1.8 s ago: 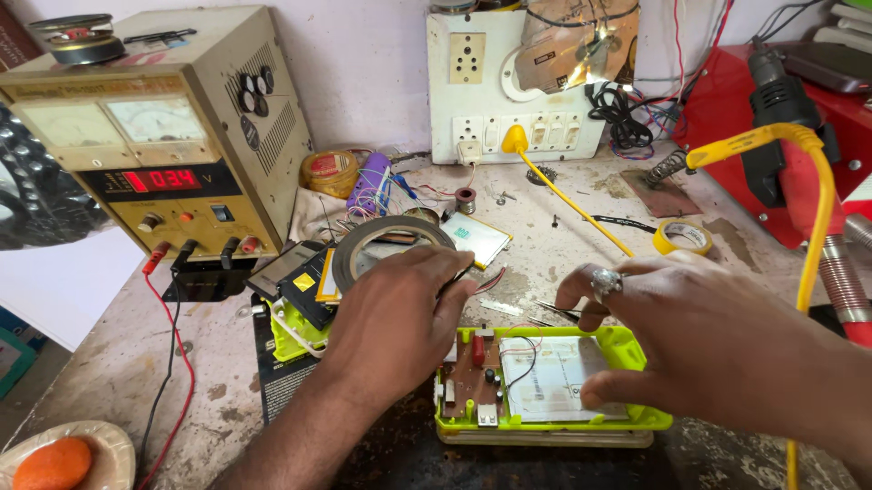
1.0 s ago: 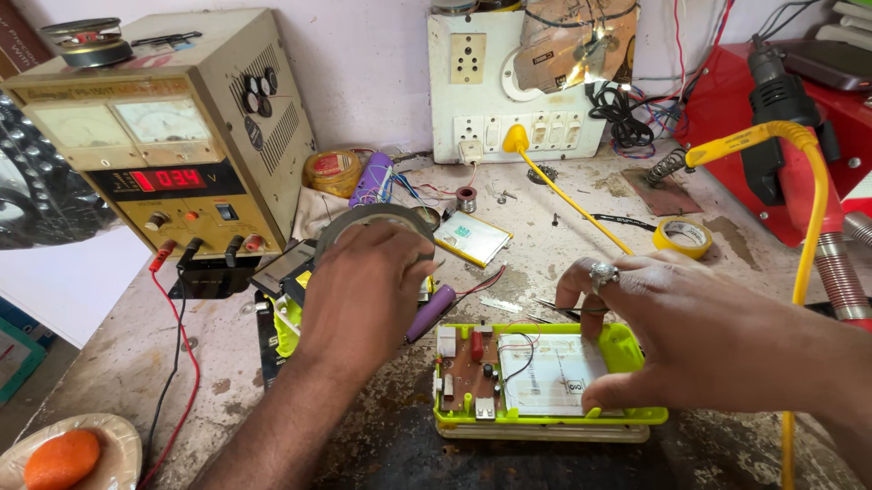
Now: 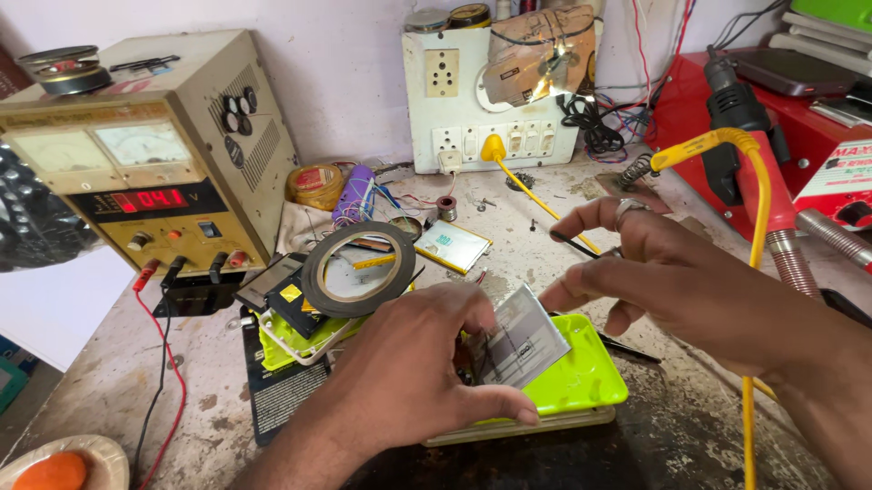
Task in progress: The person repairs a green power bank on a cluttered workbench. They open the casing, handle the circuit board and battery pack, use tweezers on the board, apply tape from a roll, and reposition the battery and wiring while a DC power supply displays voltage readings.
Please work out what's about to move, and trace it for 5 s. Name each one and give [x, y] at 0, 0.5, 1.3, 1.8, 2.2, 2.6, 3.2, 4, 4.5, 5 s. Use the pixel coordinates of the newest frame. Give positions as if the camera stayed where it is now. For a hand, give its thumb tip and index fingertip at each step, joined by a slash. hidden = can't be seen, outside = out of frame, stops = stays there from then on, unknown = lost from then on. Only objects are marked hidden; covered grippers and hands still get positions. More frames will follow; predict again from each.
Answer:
black tape roll: [357, 269] [357, 269] [357, 269] [357, 269] [357, 269] [357, 269] [357, 269] [357, 269] [357, 269] [375, 259]
flat silver battery pack: [520, 340] [465, 308] [481, 323] [488, 326] [495, 328] [498, 329] [482, 304] [496, 332] [494, 352] [494, 357]
green power bank casing with circuit board: [534, 378] [520, 382] stops
black tape strip: [575, 245] [534, 247] [498, 285] [492, 298] [501, 297] [492, 290] [478, 280] [498, 311] [497, 332] [499, 337]
left hand: [530, 424]/[473, 334] [470, 325]/[471, 301] [485, 301]/[501, 295] [488, 310]/[500, 293] [493, 319]/[496, 294] [496, 321]/[499, 300] [467, 288]/[463, 264] [483, 305]/[491, 299] [343, 230]/[350, 221] [378, 316]/[384, 273]
right hand: [573, 267]/[556, 288] [554, 256]/[534, 262] [514, 308]/[501, 283] [515, 305]/[522, 281] [512, 300]/[531, 284] [503, 298]/[527, 294] [510, 289]/[508, 277] [523, 316]/[511, 302] [518, 328]/[506, 319] [503, 291]/[500, 278]

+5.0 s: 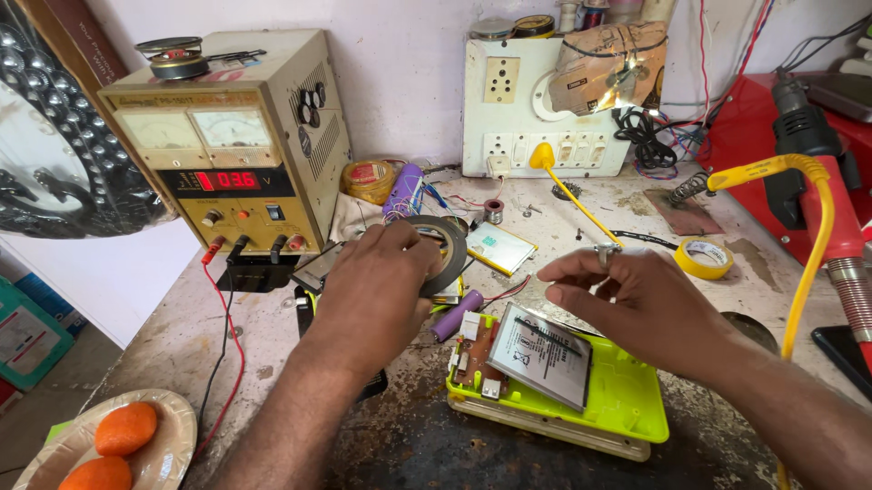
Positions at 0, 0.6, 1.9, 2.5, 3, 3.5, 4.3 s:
black tape roll: [425, 255] [438, 250] [437, 224] [450, 235] [425, 249] [419, 260] [419, 260]
black tape strip: hidden hidden [535, 243] [533, 267] [531, 284] [536, 295] [544, 316]
left hand: [422, 310]/[431, 269] [456, 280]/[450, 257] [500, 275]/[488, 228] [492, 282]/[491, 276] [475, 305]/[468, 285] [536, 316]/[515, 319] [535, 302]/[534, 306]
right hand: [548, 297]/[544, 284] [490, 270]/[489, 257] [522, 264]/[520, 244] [550, 201]/[562, 182] [539, 302]/[528, 285] [550, 325]/[537, 306] [561, 330]/[542, 269]

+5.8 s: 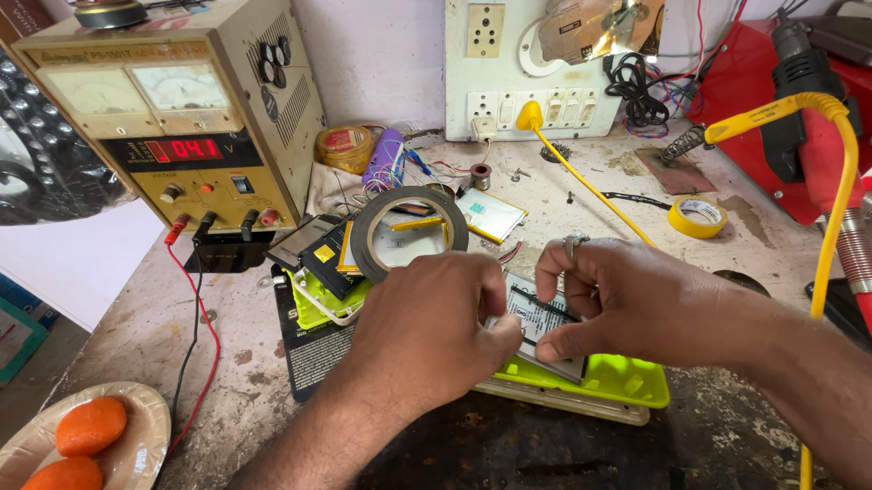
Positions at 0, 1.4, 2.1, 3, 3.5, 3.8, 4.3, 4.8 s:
black tape roll: [409, 234] [461, 198] [475, 176] [477, 193] [501, 189] [476, 197] [475, 199] [473, 207]
black tape strip: hidden hidden hidden hidden [561, 242] [570, 271] [575, 249] [591, 244]
left hand: [512, 330]/[488, 319] [484, 274]/[477, 224] [504, 275]/[504, 218] [537, 274]/[505, 201] [533, 276]/[510, 195] [523, 271]/[491, 189] [538, 271]/[515, 205] [544, 267]/[530, 207]
right hand: [533, 358]/[555, 310] [546, 247]/[538, 186] [572, 221]/[589, 185] [555, 246]/[573, 232] [544, 264]/[572, 239] [546, 278]/[578, 261] [551, 266]/[557, 237] [554, 257]/[557, 233]

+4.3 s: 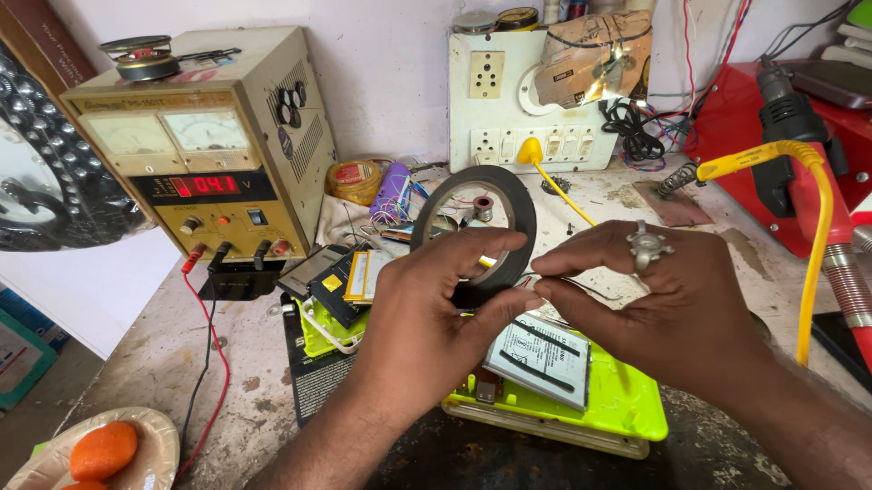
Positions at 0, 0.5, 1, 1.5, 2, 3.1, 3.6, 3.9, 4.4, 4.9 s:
black tape roll: [474, 235] [472, 244] [463, 245] [465, 238] [460, 241] [379, 217] [359, 231] stops
black tape strip: [572, 282] [588, 277] [536, 265] [536, 276] [583, 280] [553, 256] [535, 281] [532, 291] [526, 307] [533, 304]
left hand: [536, 303]/[513, 240] [542, 300]/[527, 243] [523, 288]/[513, 223] [523, 293]/[523, 230] [526, 300]/[525, 263] [390, 249]/[399, 218] [520, 294]/[510, 244] [527, 298]/[505, 235] [511, 274]/[509, 245] [514, 286]/[512, 276]
right hand: [550, 298]/[554, 270] [552, 289]/[555, 266] [556, 280]/[560, 255] [553, 290]/[554, 270] [551, 290]/[559, 268] [562, 277]/[549, 255] [536, 314]/[511, 286] [536, 323]/[533, 323] [552, 301]/[545, 273] [562, 324]/[557, 309]

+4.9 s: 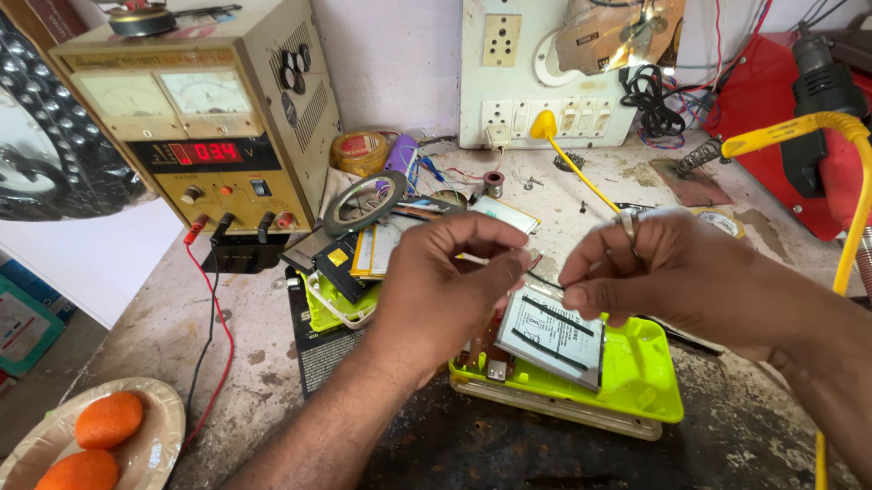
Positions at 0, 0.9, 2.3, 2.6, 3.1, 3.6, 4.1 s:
flat silver battery pack: [550, 336] [555, 341] [546, 338] [553, 337] [562, 333] [568, 331] [574, 332]
black tape strip: [557, 316] [557, 316] [557, 316] [557, 316] [569, 313] [574, 311] [579, 322]
black tape strip: [549, 350] [549, 350] [549, 350] [549, 350] [561, 349] [572, 353] [582, 370]
black tape strip: [545, 282] [551, 325] [548, 332] [548, 332] [561, 328] [569, 331] [577, 352]
left hand: [526, 263]/[524, 252] [529, 311]/[527, 280] [519, 372]/[516, 260] [533, 387]/[513, 236] [543, 383]/[531, 230] [561, 389]/[564, 274] [580, 396]/[552, 226]
right hand: [574, 303]/[568, 288] [563, 340]/[554, 337] [622, 348]/[612, 348] [574, 311]/[568, 294] [548, 296]/[543, 287] [576, 289]/[563, 284] [573, 306]/[567, 288]

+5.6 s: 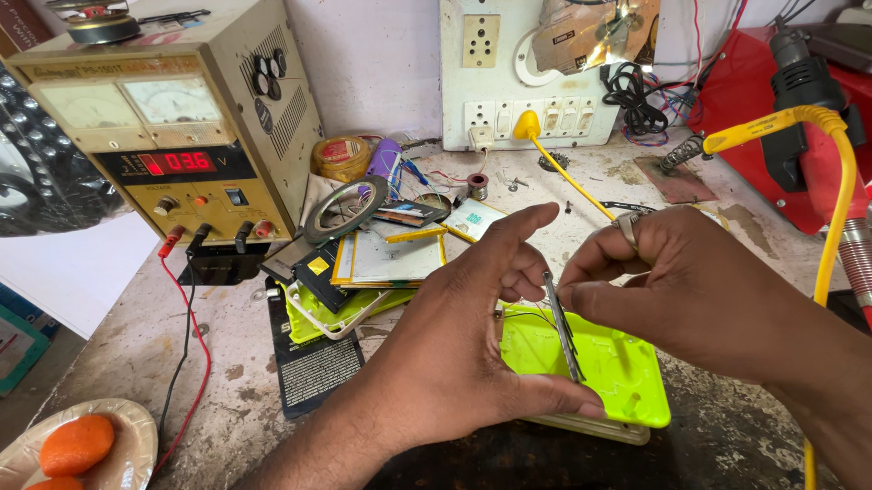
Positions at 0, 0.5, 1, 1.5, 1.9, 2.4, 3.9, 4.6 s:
left hand: [593, 417]/[553, 207] [588, 414]/[549, 212] [577, 402]/[542, 262] [589, 412]/[548, 275] [583, 410]/[543, 279] [562, 404]/[538, 282] stops
right hand: [566, 302]/[575, 301] [567, 307]/[566, 304] [557, 297]/[550, 294] [567, 305]/[573, 306] [564, 310]/[572, 308] [555, 300]/[563, 306] [560, 301]/[557, 299] [555, 300]/[552, 303]

